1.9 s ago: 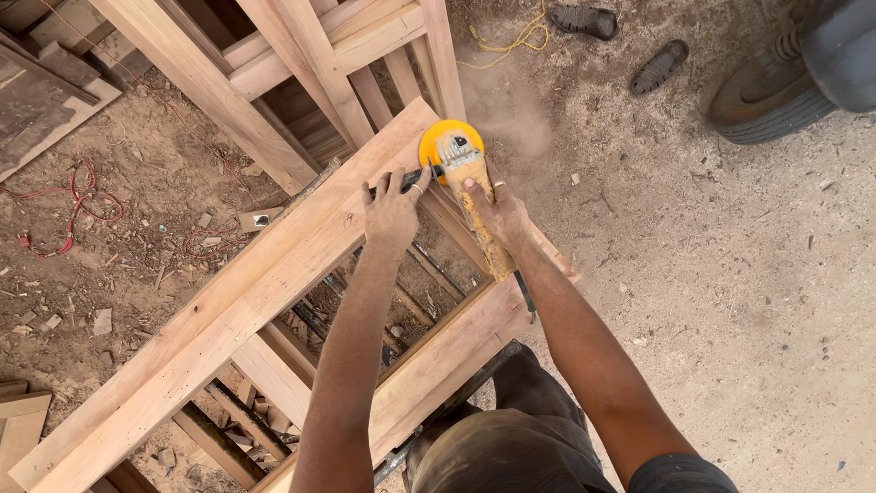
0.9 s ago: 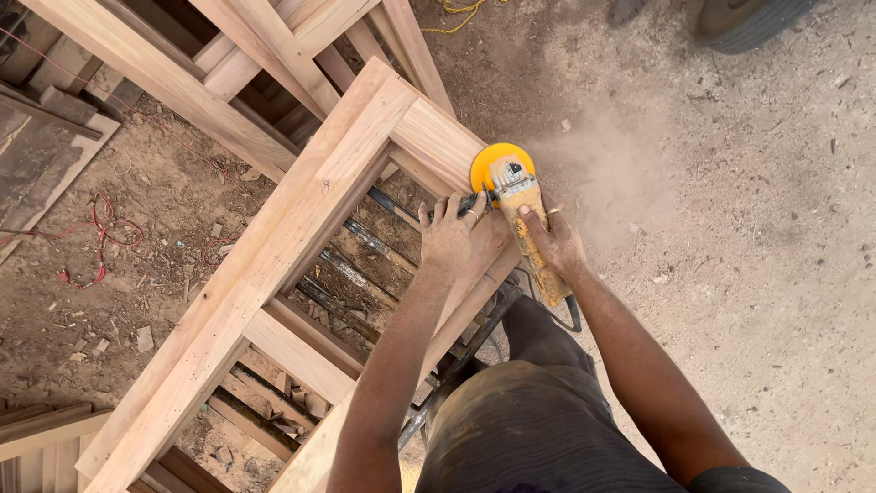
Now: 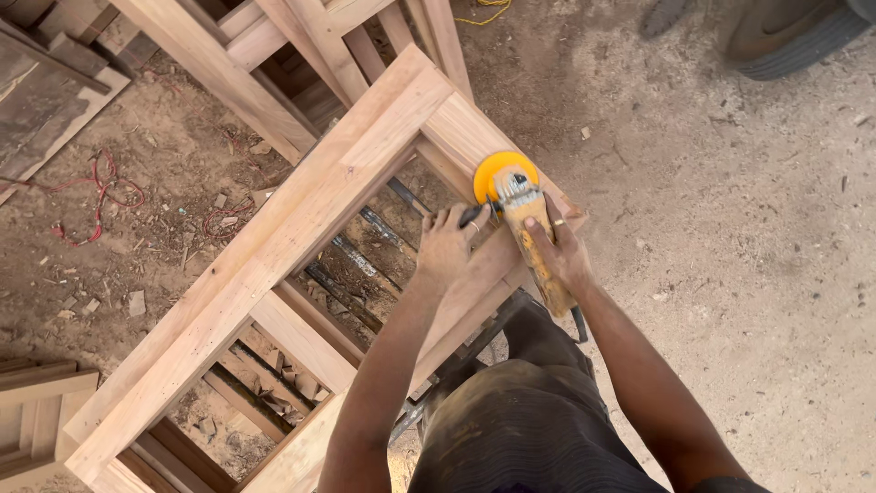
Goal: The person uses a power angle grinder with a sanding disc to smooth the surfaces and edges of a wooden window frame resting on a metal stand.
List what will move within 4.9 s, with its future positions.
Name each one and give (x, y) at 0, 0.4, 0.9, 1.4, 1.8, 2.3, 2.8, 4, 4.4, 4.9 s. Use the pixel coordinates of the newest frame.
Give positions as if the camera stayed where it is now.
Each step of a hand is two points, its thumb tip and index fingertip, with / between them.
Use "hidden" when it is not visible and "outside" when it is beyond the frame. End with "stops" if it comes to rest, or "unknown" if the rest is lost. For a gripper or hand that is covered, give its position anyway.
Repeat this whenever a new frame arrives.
yellow angle grinder with sanding disc: (527, 219) (469, 142) (491, 155) (524, 237) (560, 287) (554, 232) (463, 134) (502, 210) (519, 231) (535, 298)
left hand: (463, 242)/(489, 209) (412, 173)/(425, 133) (426, 180)/(448, 142) (474, 265)/(486, 225) (494, 317)/(520, 281) (482, 246)/(518, 218) (410, 154)/(423, 119) (436, 230)/(462, 192) (462, 252)/(481, 213) (470, 322)/(497, 288)
right hand: (530, 222)/(548, 197) (467, 140)/(487, 118) (493, 154)/(512, 132) (529, 239)/(545, 214) (564, 294)/(579, 267) (561, 233)/(574, 210) (464, 129)/(483, 116) (503, 210)/(521, 198) (522, 233)/(541, 215) (539, 301)/(548, 289)

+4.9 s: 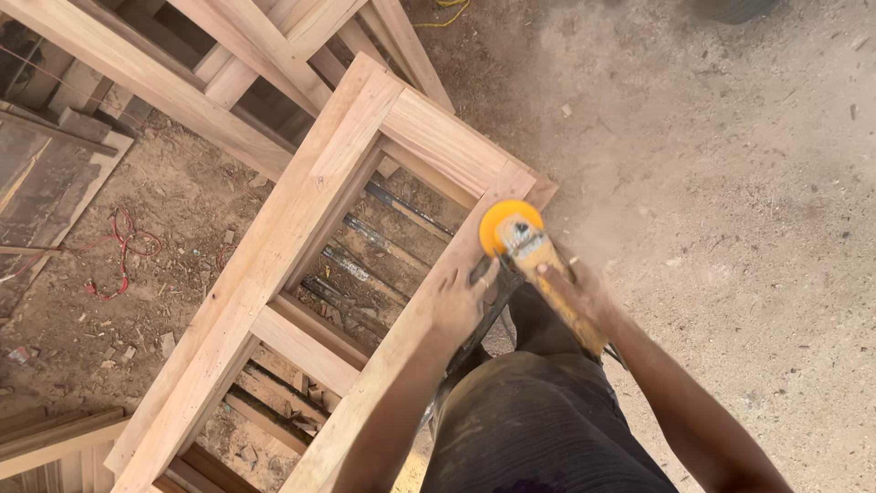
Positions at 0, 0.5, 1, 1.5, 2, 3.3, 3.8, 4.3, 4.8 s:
yellow angle grinder with sanding disc: (539, 263) (527, 233) (480, 287) (543, 234) (631, 211) (428, 126) (480, 109) (524, 154) (468, 138)
left hand: (478, 296)/(499, 257) (473, 269)/(487, 230) (440, 338)/(436, 304) (502, 284)/(505, 247) (573, 261)/(591, 215) (384, 169)/(385, 131) (425, 148)/(438, 108) (465, 192)/(482, 151) (418, 180)/(425, 141)
right hand: (543, 265)/(553, 253) (533, 239)/(544, 211) (476, 298)/(478, 265) (553, 240)/(555, 206) (642, 213)/(646, 183) (419, 120)/(437, 97) (477, 105)/(497, 83) (528, 151)/(541, 133) (463, 135)/(475, 111)

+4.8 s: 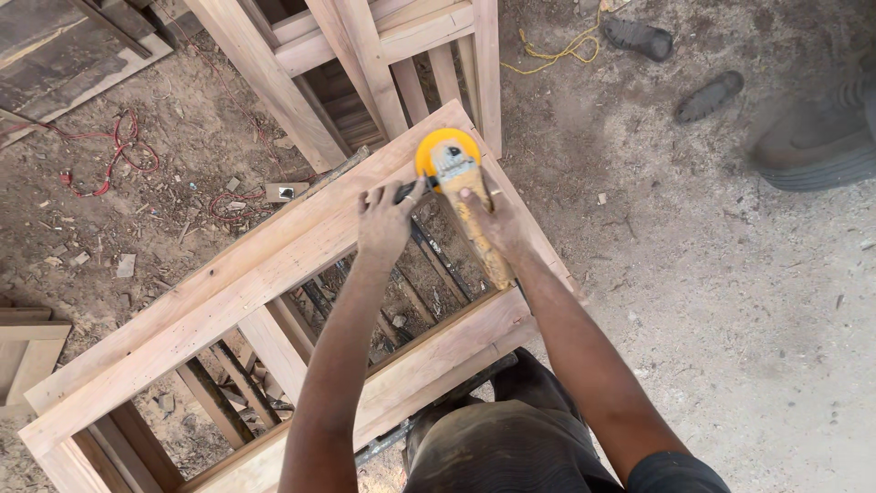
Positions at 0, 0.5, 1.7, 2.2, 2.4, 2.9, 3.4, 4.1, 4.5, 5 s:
yellow angle grinder with sanding disc: (465, 193) (512, 241) (393, 370) (297, 411) (283, 422) (460, 341) (593, 274) (555, 279) (307, 377) (174, 434)
left hand: (404, 216)/(422, 180) (449, 257)/(474, 223) (349, 397)/(355, 364) (269, 446)/(264, 425) (263, 463)/(252, 443) (417, 376)/(416, 345) (536, 316)/(549, 276) (507, 280)/(527, 259) (290, 410)/(274, 381) (181, 467)/(157, 451)
right hand: (464, 193)/(480, 169) (514, 243)/(532, 220) (393, 378)/(417, 340) (282, 433)/(302, 381) (274, 443)/(287, 389) (460, 356)/(469, 310) (607, 282)/(617, 246) (559, 285)/(561, 253) (297, 385)/(311, 339) (154, 446)/(163, 406)

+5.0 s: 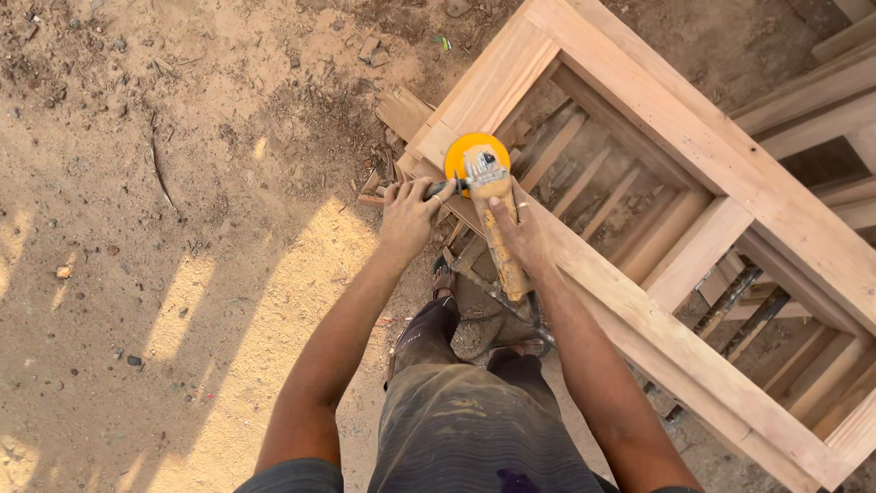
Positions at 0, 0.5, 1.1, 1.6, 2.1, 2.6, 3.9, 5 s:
yellow angle grinder with sanding disc: (494, 203) (476, 190) (543, 244) (586, 285) (649, 344) (729, 453) (675, 141) (761, 209)
left hand: (437, 209)/(457, 183) (419, 201)/(437, 173) (481, 252)/(506, 221) (525, 277)/(556, 255) (586, 325)/(627, 309) (688, 403)/(724, 416) (614, 116)/(651, 103) (690, 182)/(736, 168)
right hand: (497, 199)/(513, 176) (476, 185)/(496, 164) (546, 245)/(565, 227) (591, 288)/(609, 271) (660, 352)/(673, 339) (744, 462)/(741, 444) (691, 132)/(706, 140) (788, 203)/(784, 204)

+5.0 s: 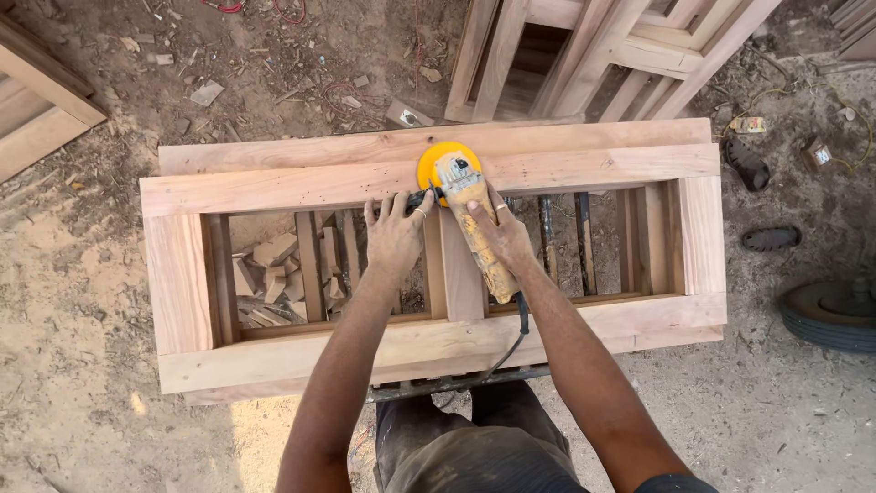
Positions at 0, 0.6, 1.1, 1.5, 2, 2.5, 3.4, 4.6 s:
yellow angle grinder with sanding disc: (469, 207) (570, 195) (627, 184) (650, 183) (632, 186) (590, 200) (523, 200) (408, 197)
left hand: (409, 229)/(427, 193) (508, 210)/(530, 177) (561, 188)/(591, 159) (586, 174)/(619, 153) (573, 180)/(605, 154) (524, 202)/(555, 173) (464, 216)/(484, 179) (339, 220)/(362, 181)
right hand: (469, 203)/(486, 183) (579, 189)/(587, 173) (642, 176)/(646, 170) (669, 175)/(671, 173) (645, 180)/(646, 175) (602, 195)/(608, 189) (531, 195)/(541, 185) (405, 194)/(428, 174)

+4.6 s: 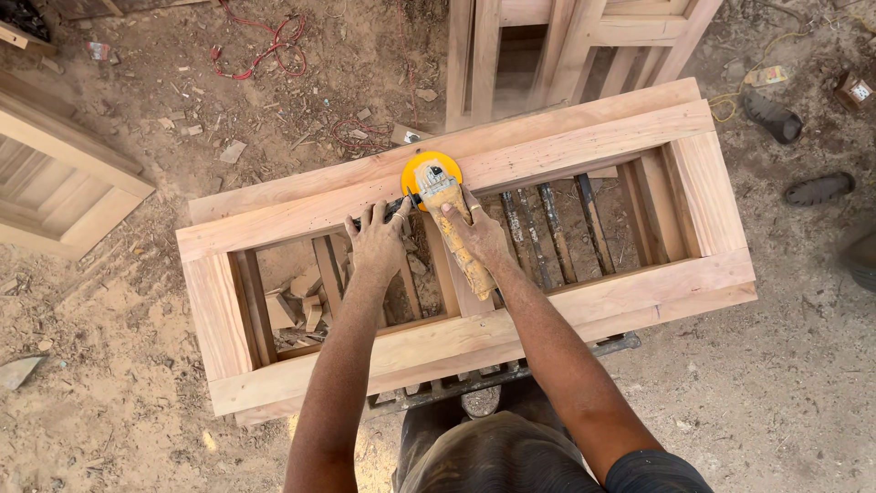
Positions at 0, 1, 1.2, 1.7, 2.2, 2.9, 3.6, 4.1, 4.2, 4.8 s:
yellow angle grinder with sanding disc: (449, 211) (430, 207) (518, 193) (682, 174) (749, 186) (769, 306) (557, 370) (474, 363) (492, 353) (509, 224)
left hand: (389, 238)/(406, 201) (388, 238)/(389, 206) (469, 219)/(475, 184) (617, 200)/(633, 162) (685, 189)/(710, 157) (703, 291)/(734, 268) (496, 376)/(520, 347) (420, 392)/(433, 357) (437, 379)/(449, 346) (452, 248)/(467, 213)
right hand: (445, 209)/(467, 188) (428, 205)/(445, 177) (520, 188)/(535, 166) (694, 166)/(697, 151) (768, 178)/(768, 172) (787, 305)/(775, 288) (564, 374)/(580, 343) (476, 371)/(491, 331) (494, 360)/(507, 322) (512, 224)/(527, 201)

